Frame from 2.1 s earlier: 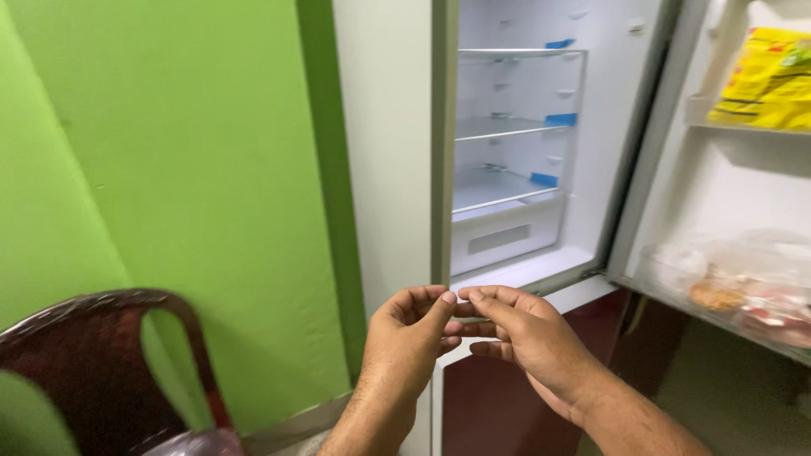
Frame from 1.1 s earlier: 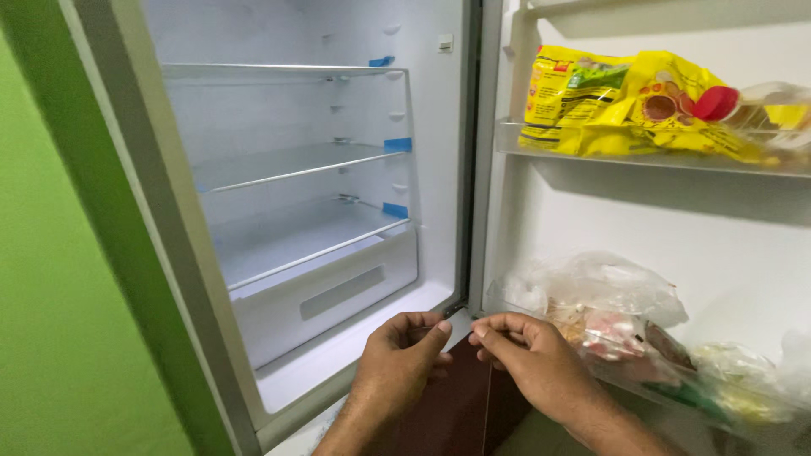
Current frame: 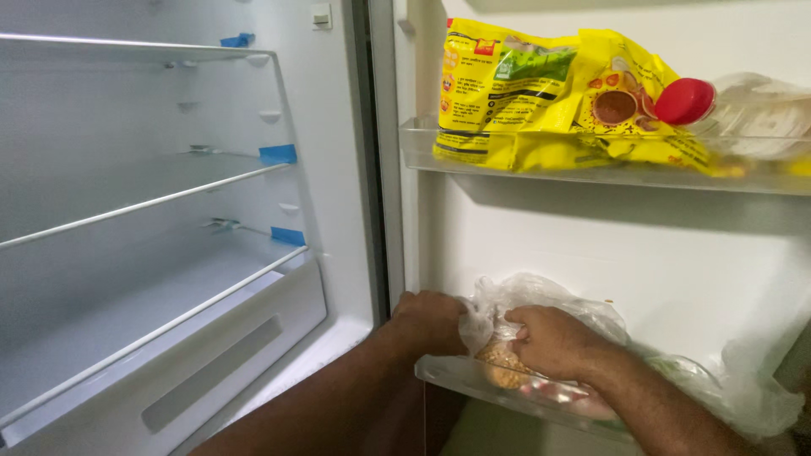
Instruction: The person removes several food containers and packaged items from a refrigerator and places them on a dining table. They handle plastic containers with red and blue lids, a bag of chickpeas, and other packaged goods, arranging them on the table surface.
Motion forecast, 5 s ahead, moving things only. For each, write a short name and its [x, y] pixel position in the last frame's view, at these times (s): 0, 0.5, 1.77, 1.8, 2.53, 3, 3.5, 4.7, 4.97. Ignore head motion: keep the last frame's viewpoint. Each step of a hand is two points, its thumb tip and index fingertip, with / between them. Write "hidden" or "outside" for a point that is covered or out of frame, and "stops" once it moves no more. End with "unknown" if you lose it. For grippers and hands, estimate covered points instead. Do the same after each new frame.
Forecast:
clear plastic bag of chickpeas: [502, 353] [501, 345] [510, 323] [508, 323] [501, 320] [469, 306] [472, 299] [479, 292] [482, 295]
left hand: [465, 361]/[460, 325] [454, 311]/[459, 293] [455, 313]/[436, 319] [446, 316]/[430, 320] [469, 280]/[491, 305] [428, 291]/[465, 289] [431, 296]/[465, 285] [435, 303]/[472, 288] [441, 307]/[481, 292]
right hand: [512, 353]/[510, 324] [512, 346]/[518, 327] [531, 301]/[532, 309] [532, 301]/[533, 308] [510, 303]/[505, 289] [508, 288]/[509, 266] [508, 269]/[512, 266] [560, 267]/[525, 272] [549, 275]/[533, 269]

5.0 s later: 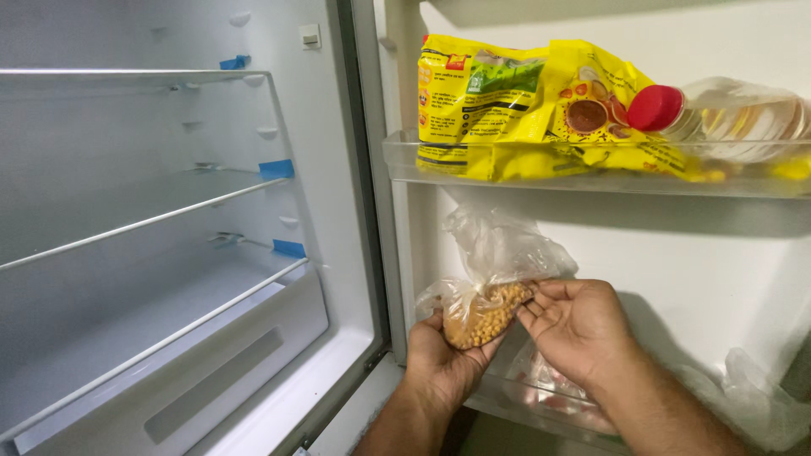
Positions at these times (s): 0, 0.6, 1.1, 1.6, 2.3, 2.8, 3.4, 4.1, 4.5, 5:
clear plastic bag of chickpeas: [482, 304] [482, 313] [461, 352] [420, 422] outside outside hidden hidden hidden hidden
left hand: [441, 316]/[482, 301] [462, 325]/[494, 301] [407, 366]/[462, 339] [411, 419]/[419, 405] outside outside unknown
right hand: [550, 282]/[534, 276] [534, 310]/[533, 306] [527, 316]/[512, 320] [460, 360]/[440, 368] [313, 438]/[294, 438] outside unknown

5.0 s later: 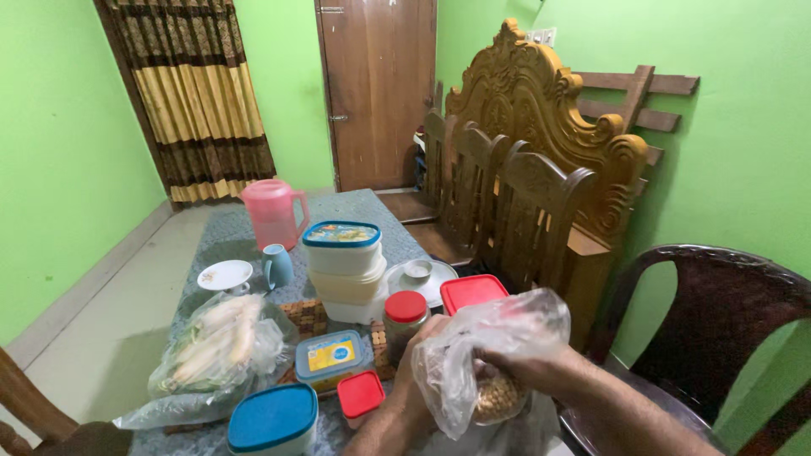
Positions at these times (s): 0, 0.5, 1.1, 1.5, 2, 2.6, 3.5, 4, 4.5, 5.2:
clear plastic bag of chickpeas: [492, 377] [384, 307] [339, 305] [327, 310] [334, 317] [345, 346] [331, 313] stops
left hand: [480, 368]/[484, 336] [390, 315]/[383, 299] [328, 313]/[326, 310] [333, 318]/[326, 293] [333, 312]/[337, 307] [341, 350]/[356, 342] [343, 311]/[361, 315] [330, 286]/[356, 296] [338, 281]/[368, 293] [345, 300]/[374, 322]
right hand: [471, 344]/[465, 346] [398, 326]/[392, 316] [361, 313]/[359, 307] [342, 313]/[338, 311] [347, 316]/[348, 310] [365, 348]/[366, 349] [385, 339]/[389, 339] [384, 314]/[389, 329] [342, 300]/[363, 290] [350, 300]/[365, 305]

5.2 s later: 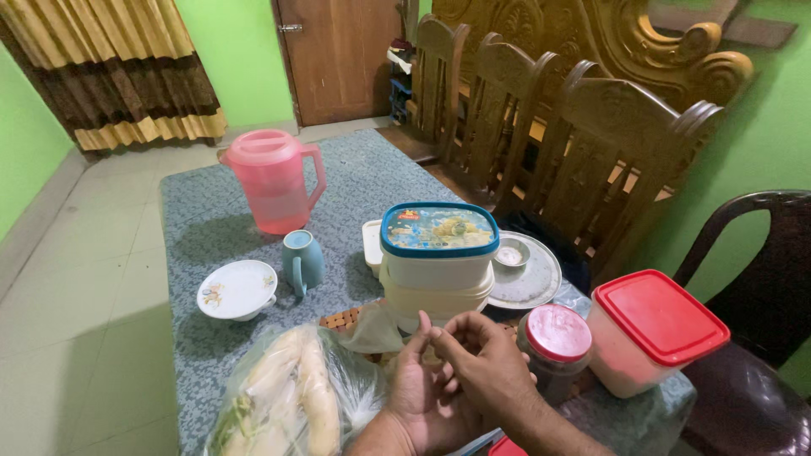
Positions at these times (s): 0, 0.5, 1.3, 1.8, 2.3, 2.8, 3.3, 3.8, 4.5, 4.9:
left hand: [417, 329]/[475, 361] [445, 336]/[514, 378] [532, 346]/[603, 396] [765, 403]/[795, 446] outside outside unknown
right hand: [434, 334]/[446, 330] [463, 350]/[467, 352] [610, 344]/[618, 366] outside outside unknown

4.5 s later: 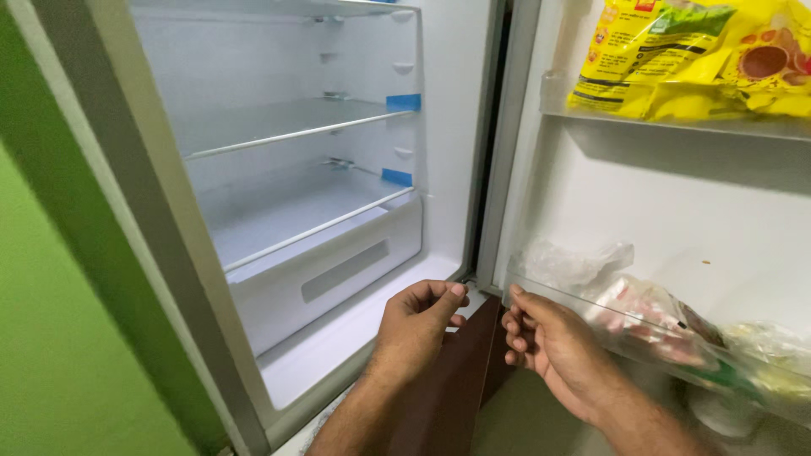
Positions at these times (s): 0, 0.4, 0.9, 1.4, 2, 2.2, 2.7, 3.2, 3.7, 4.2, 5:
crumpled whitish plastic bag: [569, 267] [569, 267] [569, 267] [611, 277] [581, 266] [601, 266] [566, 262] [528, 278] [483, 302] [385, 377] outside
left hand: [461, 288]/[462, 300] [497, 259]/[499, 271] [554, 260]/[557, 255] [591, 284]/[608, 259] [581, 253]/[567, 248] [603, 239]/[583, 242] [571, 260]/[556, 244] [497, 256]/[464, 241] [472, 288]/[467, 292] [337, 416]/[338, 425] unknown
right hand: [519, 289]/[513, 316] [539, 256]/[536, 283] [631, 260]/[640, 261] [651, 308]/[669, 297] [678, 296]/[690, 293] [668, 274]/[674, 277] [594, 256]/[589, 254] [565, 267]/[553, 274] [520, 282]/[506, 282] [462, 333]/[450, 315] unknown

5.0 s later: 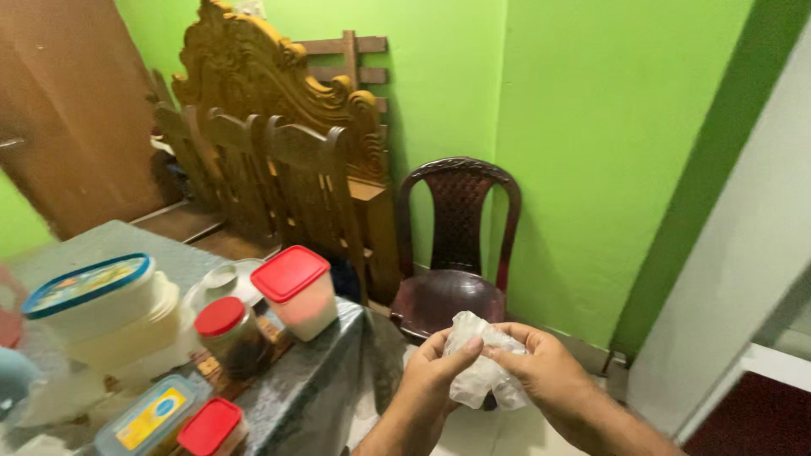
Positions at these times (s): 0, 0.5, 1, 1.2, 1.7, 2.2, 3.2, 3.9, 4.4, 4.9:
crumpled whitish plastic bag: [483, 361] [292, 389] [216, 390] [202, 380] [209, 377] [200, 374] hidden hidden hidden hidden
left hand: [473, 343]/[476, 334] [290, 388]/[292, 384] [215, 386]/[213, 401] [203, 391]/[207, 389] [199, 385]/[192, 390] [199, 377]/[184, 367] [443, 307]/[451, 324] outside outside outside
right hand: [485, 342]/[477, 341] [303, 379]/[317, 369] [235, 373]/[241, 383] [212, 380]/[216, 379] [210, 393]/[208, 379] [213, 375]/[213, 379] [480, 318]/[463, 333] outside outside outside

